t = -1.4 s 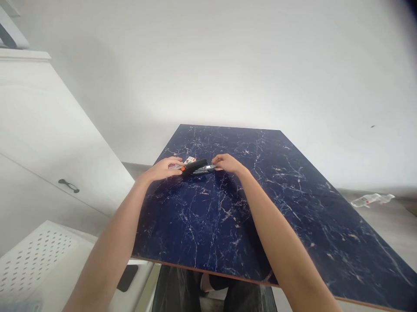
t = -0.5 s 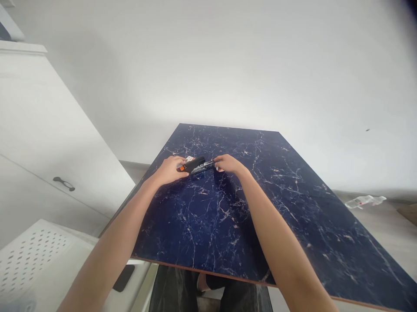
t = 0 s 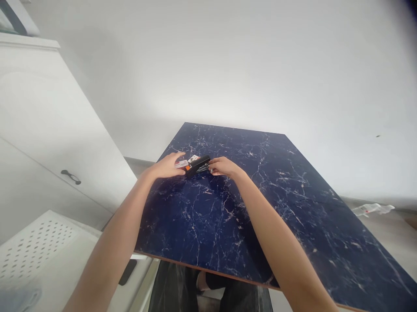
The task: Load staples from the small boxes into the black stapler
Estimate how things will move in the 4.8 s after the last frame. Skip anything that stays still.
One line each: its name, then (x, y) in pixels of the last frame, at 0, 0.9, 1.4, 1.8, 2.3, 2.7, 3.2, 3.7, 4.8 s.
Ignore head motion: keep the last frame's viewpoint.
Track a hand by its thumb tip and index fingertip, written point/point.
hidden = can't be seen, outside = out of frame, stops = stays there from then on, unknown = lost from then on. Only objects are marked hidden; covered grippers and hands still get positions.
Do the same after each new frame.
red and white staple box: (182, 163) (177, 163) (183, 155) (211, 177) (224, 175) (222, 176) (219, 171) stops
left hand: (187, 173)/(187, 156) (179, 172)/(182, 163) (185, 162)/(188, 147) (213, 183)/(219, 174) (215, 175)/(217, 167) (218, 178)/(218, 169) (215, 174)/(213, 169) (219, 177)/(216, 170) (221, 177)/(217, 170)
right hand: (209, 169)/(206, 167) (209, 170)/(206, 166) (213, 159)/(213, 157) (220, 178)/(218, 180) (227, 175)/(222, 174) (226, 176)/(224, 175) (240, 170)/(238, 167) (237, 169)/(236, 169) (235, 169)/(231, 168)

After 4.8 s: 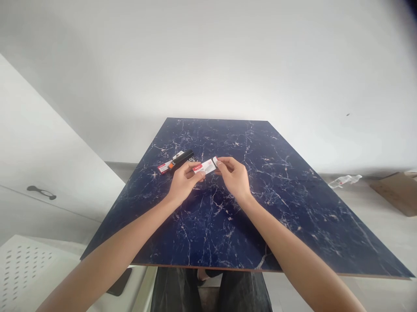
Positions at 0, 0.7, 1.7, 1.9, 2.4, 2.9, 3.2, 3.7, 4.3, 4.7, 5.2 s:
black stapler with orange button: (182, 160) (182, 160) (182, 163) (182, 164) (191, 162) (186, 162) (213, 180) (222, 185) (227, 186) stops
red and white staple box: (205, 167) (158, 153) (163, 166) (167, 167) (178, 173) (208, 201) (208, 201) (208, 201) (208, 201) (220, 187) (223, 184)
red and white staple box: (164, 167) (164, 167) (164, 167) (164, 167) (164, 167) (177, 172) (186, 174) (202, 180) (208, 179) stops
small white box with black picture: (178, 155) (178, 155) (178, 155) (178, 155) (189, 160) (203, 166) (212, 171) (221, 175) stops
left hand: (206, 173)/(202, 166) (167, 155)/(167, 152) (169, 176)/(173, 159) (176, 177)/(178, 154) (184, 176)/(191, 160) (188, 168)/(187, 156) (210, 186)/(212, 174) (202, 185)/(205, 173) (199, 200)/(196, 193) (208, 201)/(210, 187) (213, 187)/(211, 182)
right hand: (219, 162)/(215, 161) (204, 180)/(200, 177) (191, 168)/(194, 147) (190, 168)/(189, 156) (208, 162)/(204, 152) (232, 173)/(227, 166) (232, 177)/(226, 172) (231, 189)/(233, 188) (255, 179)/(253, 179) (249, 198)/(234, 184) (229, 186)/(224, 176)

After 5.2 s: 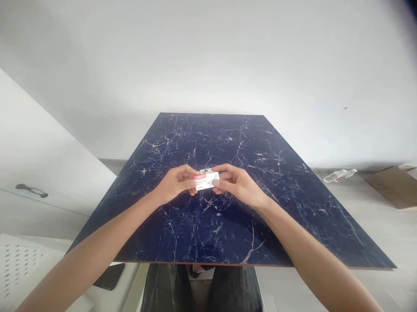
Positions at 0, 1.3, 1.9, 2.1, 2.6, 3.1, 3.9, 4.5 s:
red and white staple box: (207, 180) (201, 178) (199, 169) (199, 169) (203, 172) (208, 181) (210, 200) (210, 200)
silver strip of staples: hidden hidden (234, 158) (238, 163) hidden hidden (184, 178) (213, 187)
left hand: (198, 183)/(198, 178) (194, 179)/(195, 173) (190, 168)/(190, 164) (191, 170)/(190, 165) (194, 173)/(194, 169) (204, 188)/(201, 179) (192, 175)/(192, 180) (213, 192)/(215, 186)
right hand: (214, 182)/(211, 172) (218, 180)/(214, 180) (240, 162)/(238, 154) (239, 166)/(233, 160) (226, 166)/(219, 170) (217, 177)/(220, 179) (237, 171)/(239, 167) (218, 194)/(214, 194)

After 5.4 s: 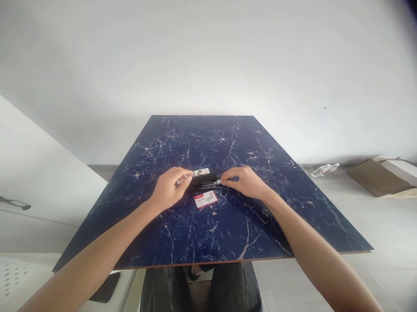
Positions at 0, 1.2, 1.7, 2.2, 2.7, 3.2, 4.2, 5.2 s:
black stapler with orange button: (204, 181) (211, 183) (210, 184) (210, 184) (209, 183) (209, 183) (210, 184) (292, 156)
red and white staple box: (206, 199) (206, 199) (227, 194) (191, 191) (198, 192) (199, 191) (199, 191) (285, 165)
red and white staple box: (183, 177) (183, 177) (189, 189) (225, 182) (253, 177) (277, 172) stops
small white box with black picture: (201, 172) (201, 172) (201, 172) (198, 171) (198, 172) (198, 170) (198, 173) (281, 156)
left hand: (189, 178)/(192, 176) (207, 197)/(211, 183) (190, 202)/(197, 185) (190, 204)/(193, 167) (198, 202)/(204, 180) (198, 188)/(198, 172) (200, 208)/(202, 175) (284, 171)/(276, 148)
right hand: (224, 181)/(221, 183) (219, 180)/(218, 181) (228, 204)/(228, 194) (189, 199)/(190, 187) (211, 188)/(214, 181) (210, 189)/(216, 182) (207, 190)/(214, 180) (298, 156)/(298, 152)

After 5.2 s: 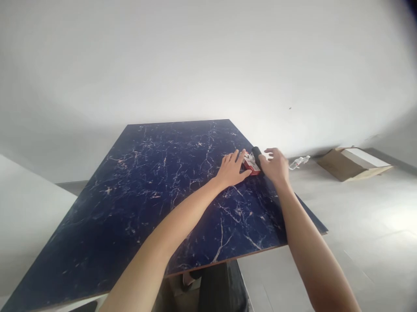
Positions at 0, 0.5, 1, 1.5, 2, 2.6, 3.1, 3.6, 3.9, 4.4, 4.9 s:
black stapler with orange button: (258, 157) (253, 161) (253, 161) (253, 161) (256, 157) (252, 156) (218, 160) (142, 168) (133, 169) stops
red and white staple box: (252, 166) (246, 168) (246, 168) (246, 168) (249, 167) (246, 166) (212, 170) (131, 177) (118, 177) (114, 176) (112, 175)
red and white staple box: (244, 174) (244, 174) (244, 174) (244, 174) (247, 172) (244, 172) (211, 176) hidden hidden hidden hidden
small white box with black picture: (248, 158) (237, 159) (237, 159) (237, 159) (242, 158) (240, 157) (208, 160) (131, 164) (119, 164) stops
left hand: (253, 171)/(245, 151) (176, 208)/(183, 191) (176, 208)/(183, 191) (176, 208)/(183, 192) (173, 203)/(180, 190) (173, 203)/(180, 191) (173, 198)/(178, 185) (138, 184)/(142, 170) (129, 181)/(132, 171) (125, 176)/(129, 170) (121, 178)/(124, 168)
right hand: (263, 156)/(264, 153) (181, 207)/(171, 182) (179, 206)/(176, 188) (179, 206)/(176, 188) (250, 160)/(262, 151) (250, 160)/(254, 153) (218, 163)/(223, 155) (139, 171)/(150, 157) (141, 156)/(145, 153) (155, 161)/(151, 159) (161, 166)/(152, 167)

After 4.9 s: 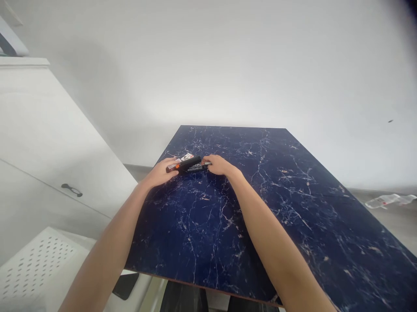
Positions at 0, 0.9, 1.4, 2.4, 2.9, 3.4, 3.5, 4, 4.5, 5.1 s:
red and white staple box: (173, 166) (181, 158) (182, 159) (190, 166) (200, 172) (200, 172) (201, 172) (205, 173) (202, 168) (204, 168)
silver strip of staples: hidden hidden hidden hidden hidden hidden (223, 167) (218, 166) (214, 165) hidden
left hand: (177, 170)/(180, 162) (180, 164)/(182, 152) (180, 165)/(181, 155) (188, 170)/(194, 160) (195, 176)/(202, 167) (194, 176)/(200, 167) (195, 177)/(201, 167) (202, 180)/(206, 170) (201, 175)/(201, 163) (203, 176)/(201, 164)
right hand: (211, 167)/(203, 165) (216, 153)/(211, 151) (207, 170)/(203, 171) (201, 160)/(200, 167) (210, 170)/(206, 173) (223, 172)/(219, 165) (222, 168)/(219, 164) (220, 163)/(221, 164) (216, 167)/(214, 165) (217, 165)/(217, 164)

